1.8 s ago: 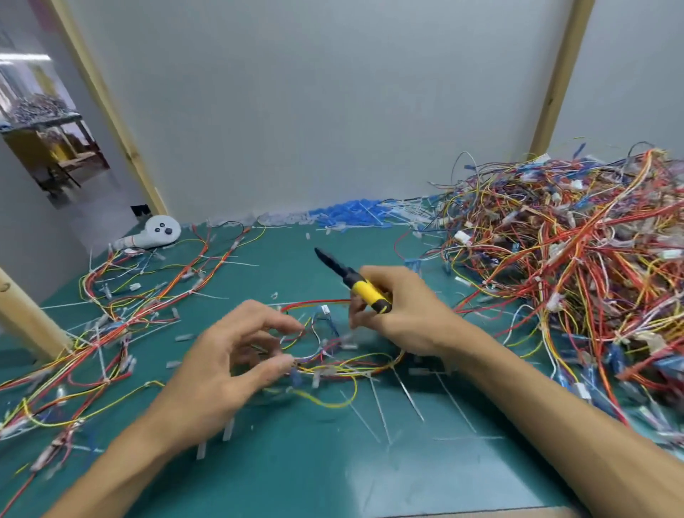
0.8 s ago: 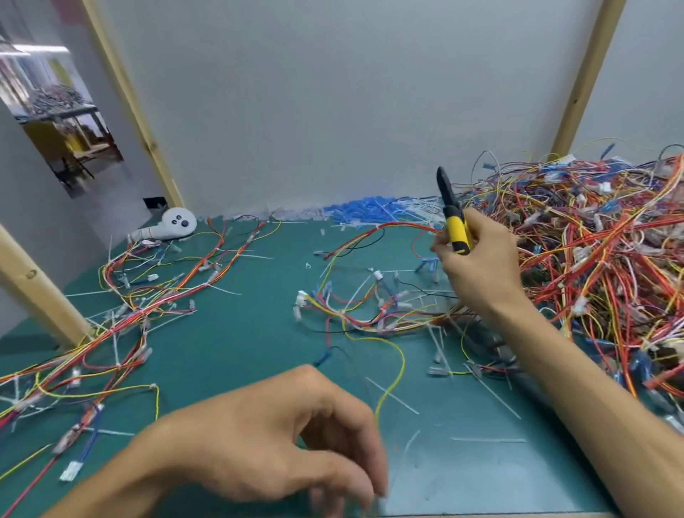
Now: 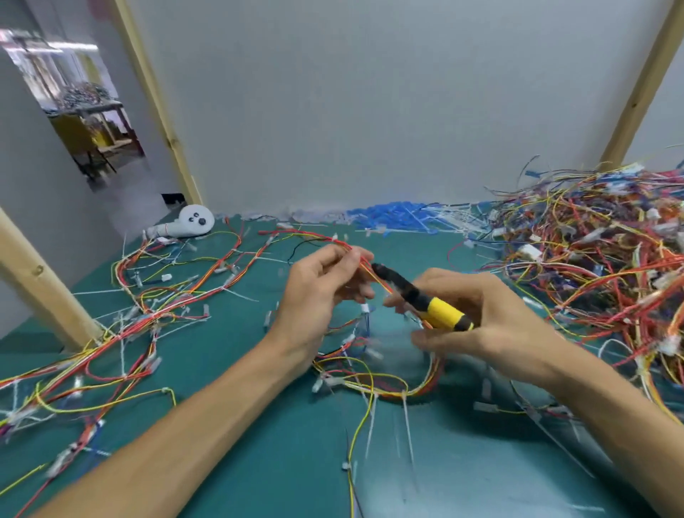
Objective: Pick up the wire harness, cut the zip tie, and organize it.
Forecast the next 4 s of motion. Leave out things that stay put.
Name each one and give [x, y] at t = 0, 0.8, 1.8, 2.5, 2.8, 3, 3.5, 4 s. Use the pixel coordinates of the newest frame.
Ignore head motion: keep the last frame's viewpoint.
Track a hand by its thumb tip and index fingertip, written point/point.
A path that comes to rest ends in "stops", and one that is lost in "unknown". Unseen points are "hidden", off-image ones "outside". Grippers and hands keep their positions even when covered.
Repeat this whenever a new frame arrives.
yellow and black wire cutters: [427, 304] [446, 281] [449, 305] [451, 270] [452, 272] [510, 261] [531, 240] [544, 238]
multicolored wire harness: [395, 374] [400, 356] [390, 352] [400, 385] [414, 385] [412, 417] [421, 385] [404, 329]
left hand: [357, 258]/[369, 262] [369, 271]/[368, 271] [363, 265]/[357, 265] [390, 353]/[403, 339] [416, 355]/[413, 347] [373, 307]/[385, 310] [404, 391]/[389, 376] [383, 323]/[389, 323]
right hand: [412, 338]/[394, 306] [418, 297]/[427, 281] [464, 330]/[471, 324] [427, 294]/[425, 294] [421, 298]/[430, 296] [466, 260]/[468, 251] [502, 246]/[491, 240] [511, 247]/[505, 237]

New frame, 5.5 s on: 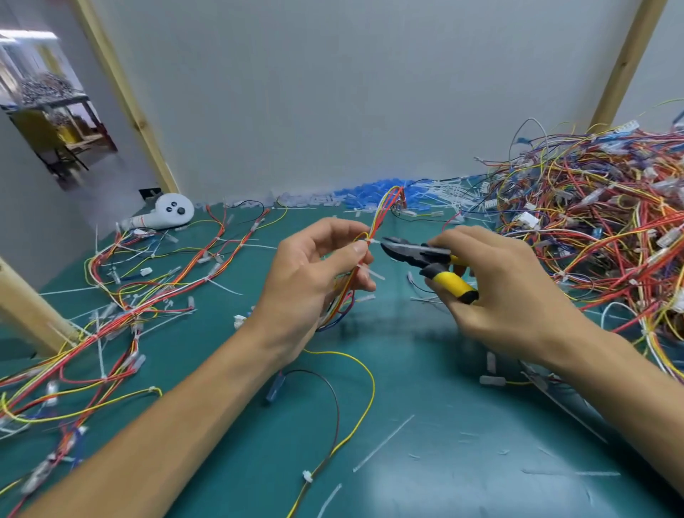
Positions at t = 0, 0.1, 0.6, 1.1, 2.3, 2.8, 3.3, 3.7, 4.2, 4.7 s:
yellow and black wire cutters: [438, 267] [441, 265] [440, 270] [436, 266] [431, 280] [419, 287] [422, 287] [439, 271] [440, 268] [441, 276]
multicolored wire harness: [342, 294] [345, 293] [353, 294] [357, 294] [366, 316] [355, 315] [359, 318] [358, 312] [359, 304] [397, 323]
left hand: [362, 249]/[368, 238] [368, 251]/[373, 245] [378, 258]/[376, 266] [374, 252]/[376, 257] [378, 263]/[381, 267] [361, 248]/[366, 252] [367, 255]/[370, 257] [364, 249]/[366, 253] [361, 281]/[374, 224] [359, 271]/[371, 209]
right hand: [434, 280]/[431, 261] [435, 274]/[438, 257] [421, 286]/[445, 291] [413, 287]/[444, 293] [419, 298]/[442, 295] [419, 299]/[418, 273] [432, 292]/[420, 285] [420, 289]/[433, 292] [425, 286]/[438, 283] [439, 294]/[467, 298]

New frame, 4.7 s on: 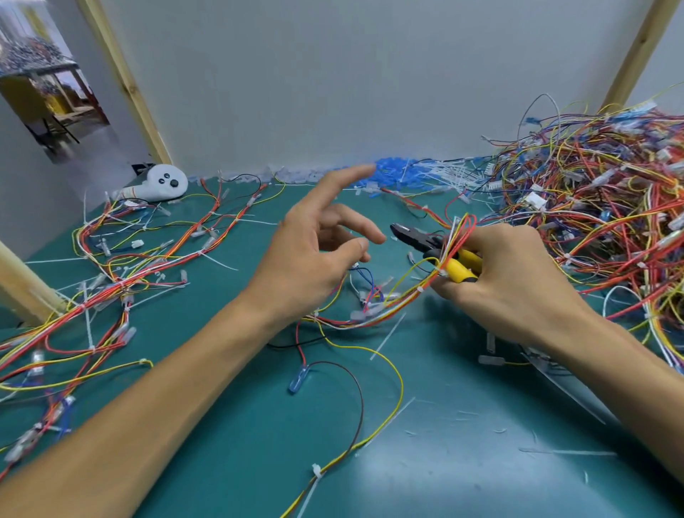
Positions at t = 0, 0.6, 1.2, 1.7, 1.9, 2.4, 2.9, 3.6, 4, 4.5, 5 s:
yellow and black wire cutters: [444, 254] [488, 215] [431, 283] [430, 255] [426, 259] [424, 268] [431, 267] [460, 232] [456, 241] [434, 280] [428, 283]
multicolored wire harness: [395, 301] [396, 281] [348, 239] [367, 270] [368, 272] [372, 278] [374, 278] [394, 272] [400, 281] [385, 267] [385, 268]
left hand: [359, 246]/[374, 181] [361, 283]/[373, 272] [312, 221]/[338, 210] [332, 240]/[359, 226] [332, 238]/[358, 223] [340, 245]/[368, 221] [344, 245]/[375, 222] [332, 233]/[335, 207] [388, 290]/[377, 288] [362, 260]/[362, 255] [359, 265]/[360, 258]
right hand: [440, 273]/[469, 277] [496, 244]/[507, 228] [443, 300]/[431, 286] [419, 278]/[431, 261] [421, 277]/[431, 263] [420, 293]/[430, 281] [413, 292]/[443, 294] [454, 247]/[465, 249] [452, 258]/[464, 250] [430, 292]/[436, 273] [419, 296]/[436, 283]

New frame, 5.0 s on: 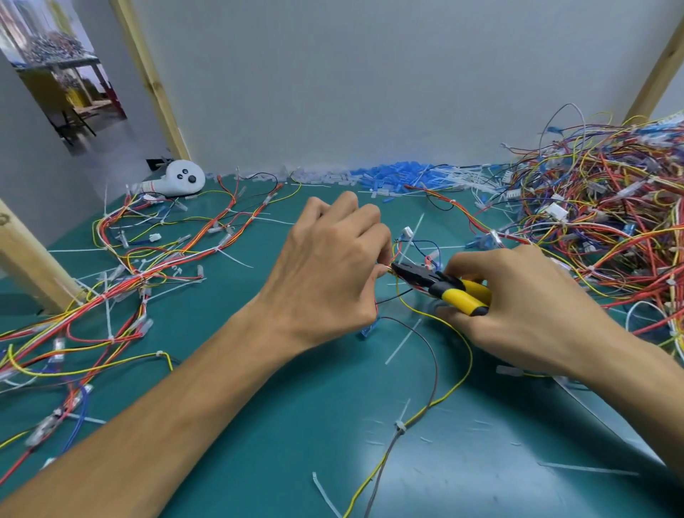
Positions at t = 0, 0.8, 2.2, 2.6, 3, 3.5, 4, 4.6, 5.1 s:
yellow and black wire cutters: [447, 289] [464, 260] [513, 209] [487, 226] [447, 316] outside [430, 260] [419, 283] [449, 254]
multicolored wire harness: [404, 272] [406, 279] [413, 246] [432, 239] hidden hidden hidden hidden hidden
multicolored wire harness: [123, 290] [123, 290] [123, 290] [123, 290] [123, 290] [123, 290] [123, 290] [127, 307] [256, 325]
left hand: [378, 268]/[379, 261] [360, 255]/[362, 251] [344, 231]/[348, 229] [359, 193]/[341, 184] [333, 200]/[324, 181] [265, 201]/[257, 194] [301, 225]/[306, 214] [243, 253]/[236, 246] [391, 276]/[409, 273]
right hand: [437, 302]/[455, 290] [448, 289]/[462, 294] [482, 230]/[485, 234] [450, 249]/[462, 249] unknown

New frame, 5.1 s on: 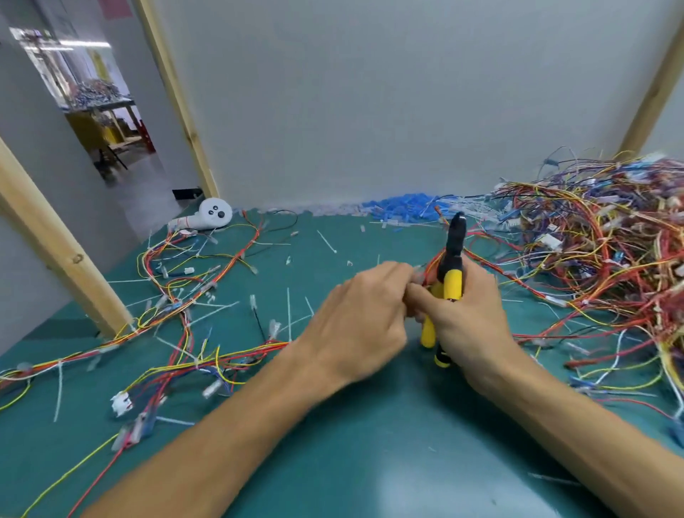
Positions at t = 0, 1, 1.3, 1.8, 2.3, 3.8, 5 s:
yellow and black wire cutters: [449, 283] [600, 226] [525, 226] [438, 288] [419, 290] [427, 268] [422, 284]
multicolored wire harness: [283, 346] [417, 354] [450, 386] [404, 392] [375, 380] [342, 398] [338, 407]
left hand: [398, 303]/[414, 300] [398, 363]/[387, 372] [388, 398]/[432, 407] [430, 280]/[430, 300] [375, 277]/[388, 258] [380, 254]/[391, 255] [368, 262]/[373, 274]
right hand: [399, 287]/[423, 286] [563, 209]/[606, 194] [482, 225]/[490, 216] [409, 297]/[388, 263] [411, 310]/[413, 268] [411, 280]/[433, 261] [406, 295]/[406, 281]

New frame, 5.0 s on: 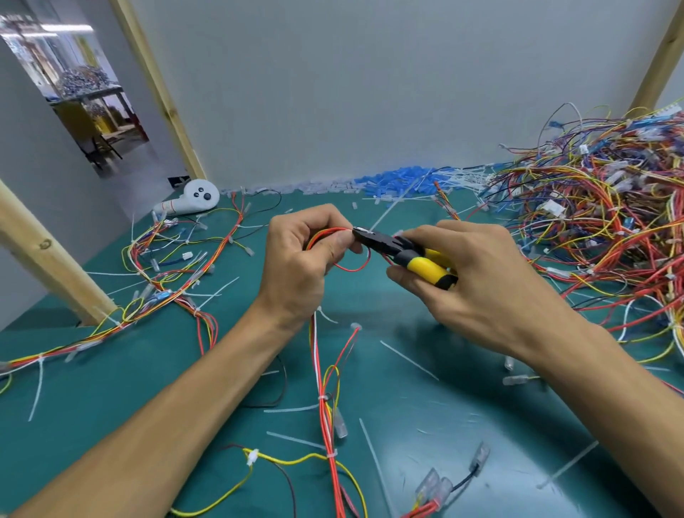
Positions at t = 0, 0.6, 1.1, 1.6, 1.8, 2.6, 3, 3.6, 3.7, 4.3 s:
yellow and black wire cutters: [411, 257] [409, 263] [416, 263] [416, 262] [433, 247] [503, 201] [494, 197] [425, 252] stops
multicolored wire harness: [322, 390] [322, 392] [327, 400] [328, 401] [324, 398] [371, 365] [375, 349] [339, 335] [343, 340] [348, 339]
left hand: [352, 235]/[357, 248] [357, 244]/[357, 254] [397, 247]/[381, 253] [403, 249]/[388, 254] [370, 245]/[375, 252] [413, 281]/[382, 284] [402, 278]/[393, 301] [374, 246]/[366, 261] [375, 238]/[368, 260] [372, 227]/[364, 258]
right hand: [394, 270]/[395, 255] [388, 279]/[434, 291] [400, 275]/[435, 288] [400, 272]/[428, 297] [409, 254]/[449, 288] [477, 207]/[483, 234] [465, 203]/[484, 191] [414, 264]/[430, 247] [414, 265]/[432, 253] [408, 264]/[441, 269]

